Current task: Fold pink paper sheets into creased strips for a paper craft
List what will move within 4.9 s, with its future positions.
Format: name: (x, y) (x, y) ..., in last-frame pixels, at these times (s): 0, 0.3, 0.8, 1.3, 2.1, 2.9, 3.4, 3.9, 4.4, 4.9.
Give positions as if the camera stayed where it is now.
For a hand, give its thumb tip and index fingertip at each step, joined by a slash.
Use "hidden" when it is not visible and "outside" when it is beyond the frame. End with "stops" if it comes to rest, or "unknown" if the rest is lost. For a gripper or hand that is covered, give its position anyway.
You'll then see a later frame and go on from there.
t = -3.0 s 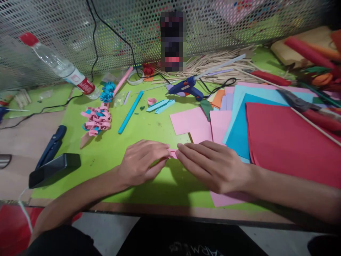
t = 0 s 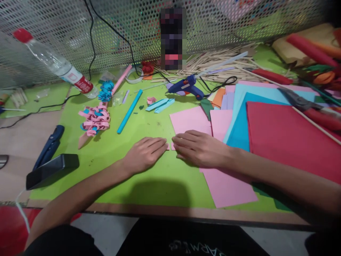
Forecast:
folded pink paper strip: (168, 147) (167, 147) (167, 147) (166, 148) (161, 150) (158, 145) (161, 151) (165, 158) (165, 158) (155, 143)
folded pink paper strip: (173, 146) (173, 146) (174, 146) (174, 147) (178, 139) (178, 140) (183, 147) (180, 153) (187, 150) (187, 144)
left hand: (163, 152)/(170, 146) (162, 159)/(169, 149) (163, 163)/(168, 152) (162, 154)/(167, 151) (164, 152)/(167, 148) (166, 148)/(165, 141) (168, 154)/(171, 150) (169, 160)/(175, 155) (170, 162)/(177, 155) (162, 144)/(163, 140)
right hand: (180, 154)/(175, 148) (181, 160)/(176, 151) (182, 160)/(175, 149) (183, 153)/(177, 150) (185, 144)/(177, 144) (185, 140)/(181, 141) (185, 141)/(180, 142) (182, 151)/(178, 148) (187, 151)/(182, 151) (184, 143)/(177, 141)

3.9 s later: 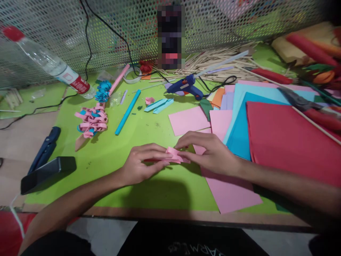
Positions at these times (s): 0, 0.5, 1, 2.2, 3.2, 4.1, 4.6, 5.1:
folded pink paper strip: (164, 160) (164, 160) (154, 145) (152, 148) (159, 156) stops
folded pink paper strip: (180, 155) (186, 152) (187, 146) (185, 148) (179, 157) (173, 159) (174, 159) (179, 155)
left hand: (168, 162)/(174, 157) (169, 164)/(176, 157) (161, 146)/(161, 142) (161, 148)/(160, 147) (165, 157)/(168, 157) (164, 158)/(167, 157) (164, 158)/(168, 157) (166, 156)/(168, 152)
right hand: (181, 153)/(177, 150) (186, 153)/(181, 153) (183, 145)/(176, 143) (187, 148)/(175, 144) (180, 159)/(174, 156) (180, 162)/(173, 157) (178, 164)/(170, 158) (178, 157)/(172, 154)

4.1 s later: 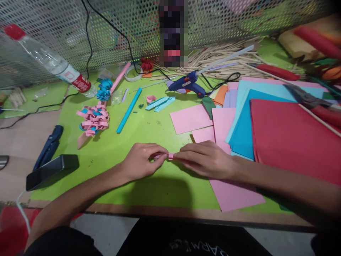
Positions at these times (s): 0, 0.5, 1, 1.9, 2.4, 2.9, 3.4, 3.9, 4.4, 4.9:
folded pink paper strip: (160, 156) (160, 156) (160, 154) (168, 153) (170, 153) (171, 153) (171, 153) (170, 153) (168, 153) (167, 154)
left hand: (166, 156)/(169, 156) (166, 157)/(169, 156) (168, 155)/(170, 150) (163, 165)/(170, 156) (163, 167)/(172, 157) (162, 166)/(172, 157) (160, 167)/(171, 158) stops
right hand: (182, 160)/(175, 156) (180, 162)/(172, 156) (180, 155)/(174, 153) (182, 159)/(174, 154) (184, 161)/(176, 157) (191, 173)/(174, 157) (195, 174)/(177, 156) stops

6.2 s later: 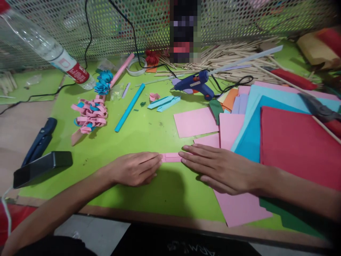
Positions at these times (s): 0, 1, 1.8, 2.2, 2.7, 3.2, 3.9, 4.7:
folded pink paper strip: (164, 158) (161, 158) (156, 158) (155, 158) (155, 159) (154, 158) (154, 159) (156, 160)
folded pink paper strip: hidden (173, 158) (171, 157) (167, 158) (168, 159) (159, 158) (159, 158) (168, 160)
left hand: (155, 173)/(162, 163) (151, 172)/(160, 163) (145, 172)/(155, 163) stops

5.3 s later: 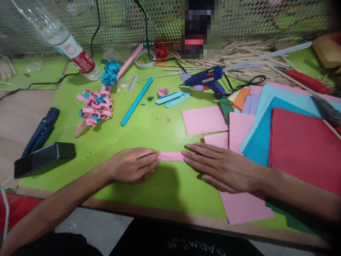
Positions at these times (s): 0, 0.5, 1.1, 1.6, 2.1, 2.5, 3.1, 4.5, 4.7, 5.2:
folded pink paper strip: (161, 156) (159, 157) (153, 148) (189, 132) (190, 137) (188, 143) (188, 144) (187, 139) (185, 131) (187, 135)
folded pink paper strip: (174, 156) (172, 157) (173, 155) (191, 154) (188, 157) (186, 164) (186, 165) (202, 156) (199, 137) (200, 136)
left hand: (152, 170)/(162, 162) (152, 169)/(160, 163) (162, 153)/(159, 148) (191, 137)/(190, 116) (191, 140)/(193, 120) (195, 142)/(194, 129) (193, 145)/(194, 130) (192, 140)/(188, 133) (189, 132)/(181, 126) (191, 136)/(184, 133)
right hand: (201, 177)/(185, 159) (197, 177)/(182, 160) (189, 161)/(185, 161) (198, 144)/(199, 135) (195, 144)/(192, 142) (194, 149)/(191, 150) (194, 149)/(192, 151) (196, 143)/(192, 139) (200, 137)/(195, 143) (204, 139)/(202, 143)

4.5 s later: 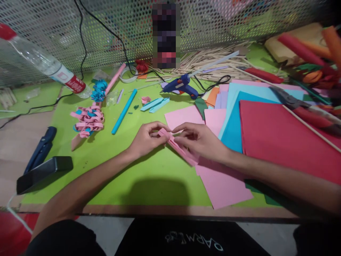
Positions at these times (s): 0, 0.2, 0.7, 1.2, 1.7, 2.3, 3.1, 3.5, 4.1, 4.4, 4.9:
folded pink paper strip: (168, 137) (165, 131) (168, 134) (169, 135) (169, 136) (168, 140) (170, 141) stops
folded pink paper strip: (182, 151) (177, 134) (179, 134) (179, 135) (179, 136) (178, 134) (183, 131) stops
left hand: (172, 138)/(170, 132) (168, 131)/(163, 127) (171, 135)/(167, 133) (172, 135)/(168, 135) (171, 136)/(168, 134) (174, 140)/(172, 132) (174, 143)/(173, 134) stops
right hand: (175, 139)/(173, 137) (176, 134)/(176, 140) (181, 135)/(183, 139) (180, 135)/(184, 141) (180, 135)/(183, 141) (181, 139)/(177, 138) (186, 145)/(178, 144) (183, 146)/(175, 145) stops

